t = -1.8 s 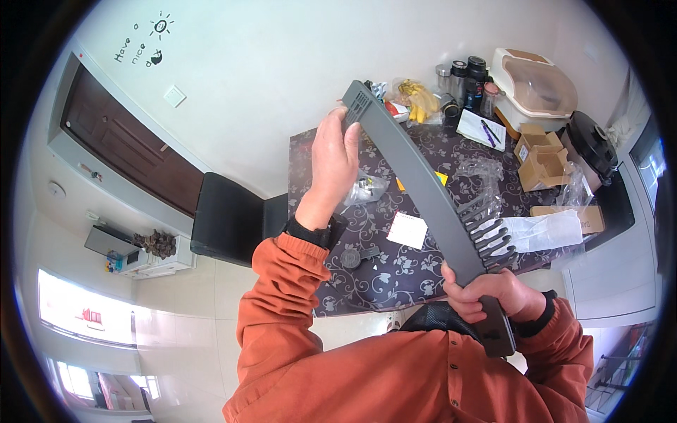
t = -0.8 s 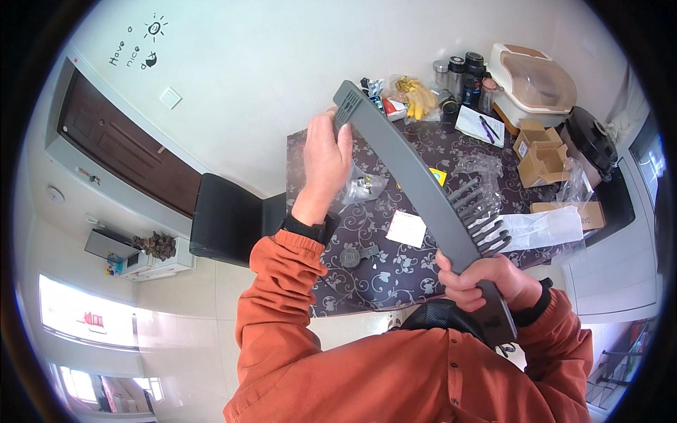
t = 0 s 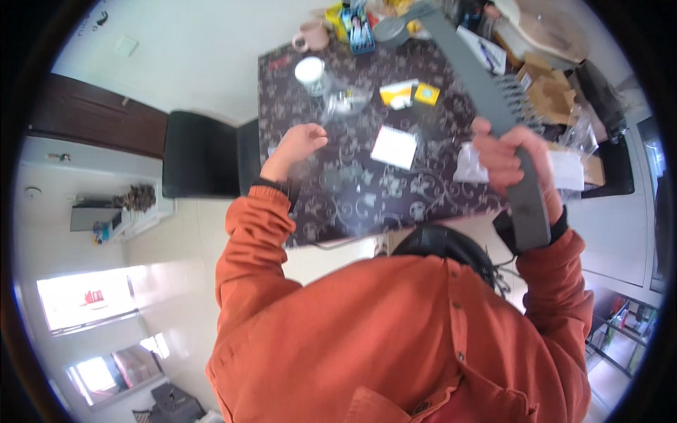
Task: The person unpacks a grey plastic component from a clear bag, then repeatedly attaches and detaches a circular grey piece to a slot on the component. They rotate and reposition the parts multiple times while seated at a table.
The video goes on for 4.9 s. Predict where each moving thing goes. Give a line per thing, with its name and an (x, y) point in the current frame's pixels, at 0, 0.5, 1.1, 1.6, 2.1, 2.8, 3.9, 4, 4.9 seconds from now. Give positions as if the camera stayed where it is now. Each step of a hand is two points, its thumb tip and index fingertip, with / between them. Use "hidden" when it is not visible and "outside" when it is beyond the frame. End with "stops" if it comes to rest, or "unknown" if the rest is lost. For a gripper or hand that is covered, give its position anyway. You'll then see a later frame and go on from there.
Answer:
long grey plastic hook rail: (489, 104) (491, 111) (491, 101) (499, 86) (497, 83) (498, 81) (485, 108) stops
round grey suction mount with stem: (395, 29) (414, 50) (418, 33) (440, 9) (460, 13) (470, 21) (457, 74) (457, 74) (463, 69)
round grey suction mount with stem: (335, 178) (340, 175) (373, 168) (414, 173) (445, 183) (451, 176) (454, 158) (453, 159) (458, 163)
left hand: (325, 139)/(322, 132) (342, 185)/(338, 163) (360, 146)/(390, 133) (402, 140)/(420, 130) (448, 146)/(468, 139) (463, 157)/(478, 133) (453, 169)/(483, 153) (453, 170)/(484, 154) (443, 175)/(478, 160)
right hand: (503, 139)/(487, 130) (499, 131)/(487, 124) (497, 119)/(485, 111) (503, 105)/(494, 94) (491, 92)/(484, 89) (489, 90)/(485, 95) (480, 114)/(465, 116) (485, 116)/(468, 115) (480, 113)/(462, 123)

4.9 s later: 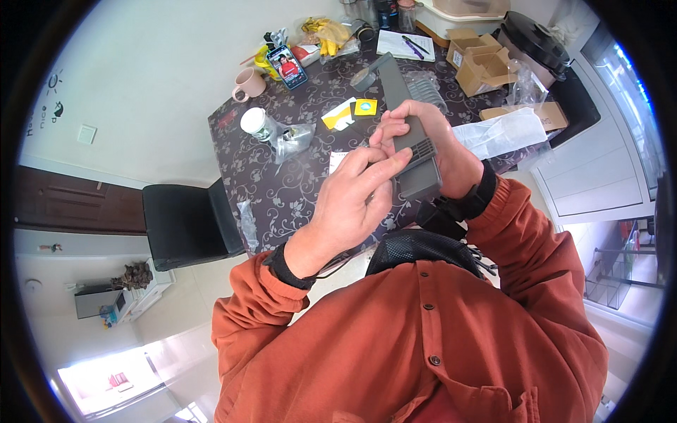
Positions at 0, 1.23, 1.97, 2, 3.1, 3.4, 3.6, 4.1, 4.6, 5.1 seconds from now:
long grey plastic hook rail: (401, 108) (414, 88) (404, 82) (405, 81) (407, 88) (406, 78) (404, 78) (406, 72) (398, 84) (353, 109)
round grey suction mount with stem: (366, 77) (374, 34) (350, 42) (349, 42) (363, 47) (360, 30) (354, 35) (355, 32) (351, 39) (279, 83)
round grey suction mount with stem: (394, 166) (382, 162) (384, 154) (384, 153) (379, 158) (379, 161) (380, 159) (389, 152) (383, 175) (387, 175)
left hand: (379, 183)/(405, 157) (382, 181)/(407, 157) (393, 186)/(373, 130) (393, 185)/(375, 131) (385, 185)/(392, 143) (386, 190)/(388, 147) (388, 190)/(378, 135) (385, 186)/(369, 134) (368, 154)/(384, 154) (330, 122)/(362, 116)
right hand: (396, 112)/(382, 128) (407, 99)/(406, 99) (409, 93)/(399, 88) (409, 93)/(399, 88) (407, 98)/(399, 94) (408, 99)/(401, 91) (410, 101)/(400, 94) (415, 92)/(406, 88) (404, 113)/(398, 108) (400, 145)/(379, 136)

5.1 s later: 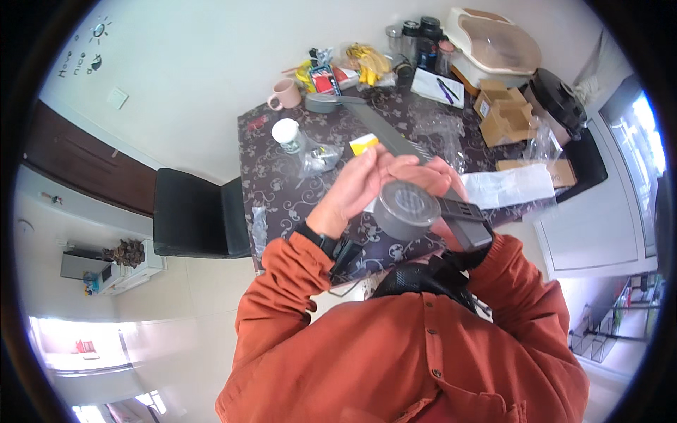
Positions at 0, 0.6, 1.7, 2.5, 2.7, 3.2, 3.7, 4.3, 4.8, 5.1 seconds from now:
long grey plastic hook rail: (397, 144) (390, 146) (349, 130) (373, 171) (378, 170) (351, 171) (338, 179) (357, 199) (353, 201) (349, 193)
round grey suction mount with stem: (326, 102) (291, 90) (281, 238) (320, 229) (322, 221) (321, 224) stops
round grey suction mount with stem: (415, 208) (427, 236) (459, 129) (450, 169) (457, 169) (444, 166) (463, 165) (456, 181) (454, 167) (457, 155)
left hand: (370, 150)/(398, 150) (355, 125)/(381, 121) (344, 120)/(346, 129) (332, 240)/(320, 221) (331, 224)/(319, 210) (317, 161)/(329, 166) (299, 197)/(303, 176) (346, 241)/(324, 209) (348, 234)/(329, 207) (342, 229)/(325, 201)
right hand: (432, 183)/(413, 172) (427, 165)/(417, 173) (441, 159)/(432, 136) (433, 192)/(434, 180) (438, 186)/(441, 181) (450, 168)/(436, 155) (460, 179)/(461, 153) (463, 194)/(459, 185) (462, 183)/(464, 173) (464, 179)/(469, 164)

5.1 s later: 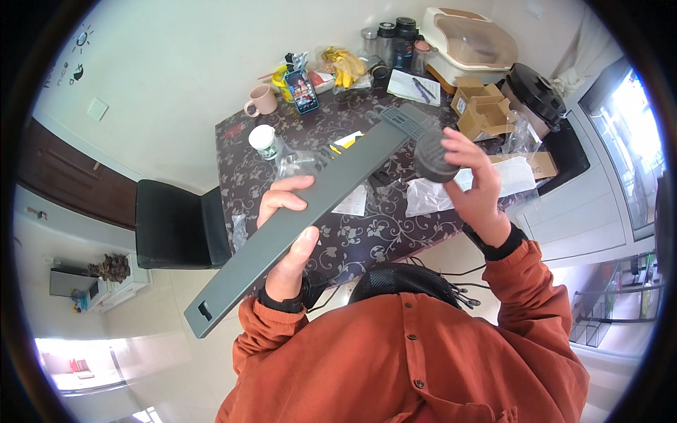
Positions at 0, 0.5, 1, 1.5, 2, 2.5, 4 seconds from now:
long grey plastic hook rail: (323, 195) (310, 189) (316, 193) (340, 178) (357, 183) (377, 179) (379, 187)
round grey suction mount with stem: (433, 151) (415, 149) (426, 215) (432, 230) (443, 232) (452, 229) (454, 188)
left hand: (317, 232)/(299, 204) (310, 215)/(298, 191) (316, 211)/(322, 182) (329, 186)/(340, 166) (319, 165)/(328, 165) (297, 207)/(299, 208) (319, 193)/(329, 192)
right hand: (441, 175)/(445, 159) (435, 182)/(435, 153) (433, 175)/(428, 155) (431, 188)/(417, 178) (436, 198)/(425, 197) (447, 198)/(437, 196) (357, 188)/(347, 182)

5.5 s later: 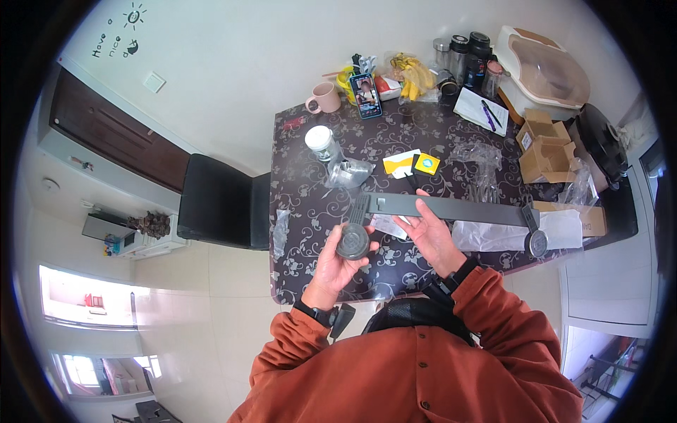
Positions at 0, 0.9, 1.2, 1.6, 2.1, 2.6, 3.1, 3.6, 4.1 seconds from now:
long grey plastic hook rail: (455, 209) (467, 208) (465, 208) (464, 208) (464, 211) (466, 215) (471, 206) (467, 203) (464, 199)
round grey suction mount with stem: (354, 235) (361, 227) (358, 223) (360, 224) (374, 228) (375, 228) (377, 227) (379, 226) (381, 231)
round grey suction mount with stem: (535, 239) (547, 245) (549, 247) (549, 250) (553, 260) (548, 275) (551, 256) (543, 255) (545, 244)
left hand: (334, 225)/(354, 221) (348, 218)/(362, 216) (346, 212)/(363, 213) (350, 209)/(369, 213) (373, 217)/(373, 216) (375, 214)/(373, 216) (382, 213)/(383, 215) (382, 214)/(381, 214) (385, 218)/(383, 220)
right hand: (420, 201)/(415, 191) (425, 198)/(422, 185) (425, 198)/(421, 185) (424, 198)/(421, 185) (422, 200)/(419, 186) (422, 200)/(420, 188) (429, 193)/(425, 182) (431, 189)/(426, 178) (434, 186)/(430, 176)

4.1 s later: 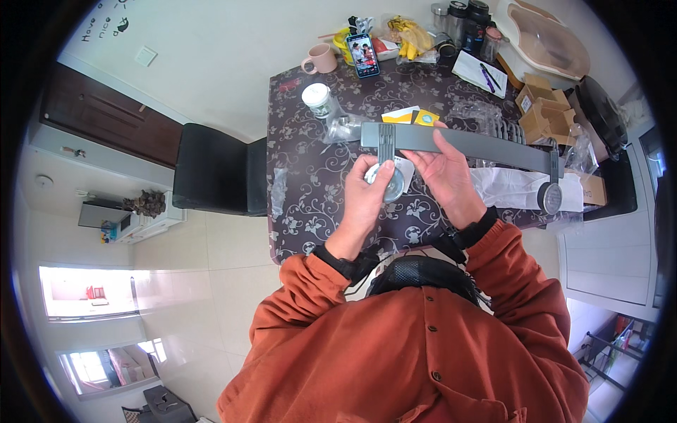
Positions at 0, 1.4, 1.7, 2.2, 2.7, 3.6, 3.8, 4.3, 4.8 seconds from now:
long grey plastic hook rail: (469, 145) (462, 131) (457, 129) (449, 133) (429, 132) (413, 145) (413, 147) (410, 137) (415, 141)
round grey suction mount with stem: (385, 176) (377, 163) (381, 177) (368, 178) (346, 172) (338, 173) (339, 175) (345, 152) (350, 153)
round grey suction mount with stem: (551, 192) (542, 181) (544, 158) (534, 165) (501, 156) (508, 191) (506, 190) hidden hidden
left hand: (389, 163)/(386, 166) (380, 148)/(378, 153) (384, 164)/(380, 168) (342, 128)/(357, 131) (323, 125)/(340, 132) (339, 122)/(343, 132) (342, 121)/(342, 124) (349, 146)/(345, 142) (354, 149)/(349, 138)
right hand: (438, 131)/(433, 122) (433, 120)/(433, 112) (425, 123)/(425, 115) (414, 127)/(414, 118) (390, 156)/(386, 160) (388, 157)/(375, 124) (387, 158)/(373, 122) (394, 146)/(386, 107) (395, 149)/(390, 108)

